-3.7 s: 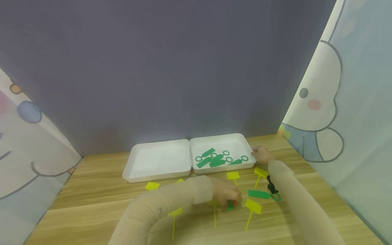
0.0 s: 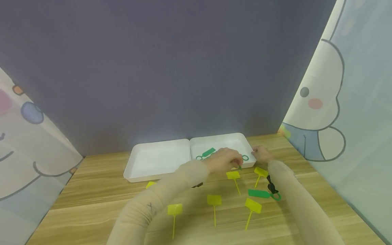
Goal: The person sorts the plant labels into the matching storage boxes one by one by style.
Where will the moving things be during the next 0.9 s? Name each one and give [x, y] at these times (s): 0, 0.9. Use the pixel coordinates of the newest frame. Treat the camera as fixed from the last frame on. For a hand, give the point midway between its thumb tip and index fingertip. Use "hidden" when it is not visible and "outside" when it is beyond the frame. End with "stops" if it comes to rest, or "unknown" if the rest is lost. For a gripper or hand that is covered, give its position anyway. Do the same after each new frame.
green ring-top plant label: [236, 165] [213, 146]
left hand: [241, 170] [213, 144]

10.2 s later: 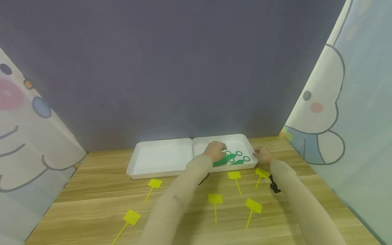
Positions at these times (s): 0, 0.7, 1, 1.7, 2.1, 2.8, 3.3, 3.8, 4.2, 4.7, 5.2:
left hand: [227, 153] [214, 174] [205, 187] [158, 209] [125, 171] [124, 166] stops
right hand: [256, 156] [256, 154] [255, 154] [254, 154] [246, 162] [242, 176] [247, 179] [260, 177] [265, 181] [261, 189] [266, 186]

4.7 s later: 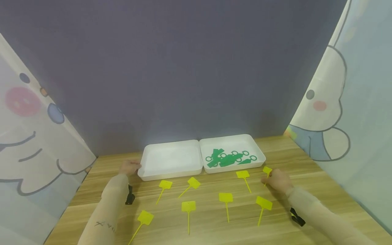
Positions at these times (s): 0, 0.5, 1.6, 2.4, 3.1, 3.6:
yellow T-shaped plant label: [268, 171] [267, 170] [267, 170] [265, 168] [230, 153] [206, 151]
right hand: [270, 186] [275, 184] [279, 184] [280, 181] [242, 164] [220, 161]

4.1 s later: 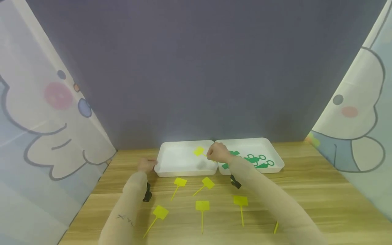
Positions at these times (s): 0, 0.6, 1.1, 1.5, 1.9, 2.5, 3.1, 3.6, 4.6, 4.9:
yellow T-shaped plant label: [200, 152] [195, 158] [196, 161] stops
right hand: [209, 161] [206, 164] [205, 164] [204, 166] [204, 166] [204, 166] [201, 162] [204, 160] [233, 168] [247, 174]

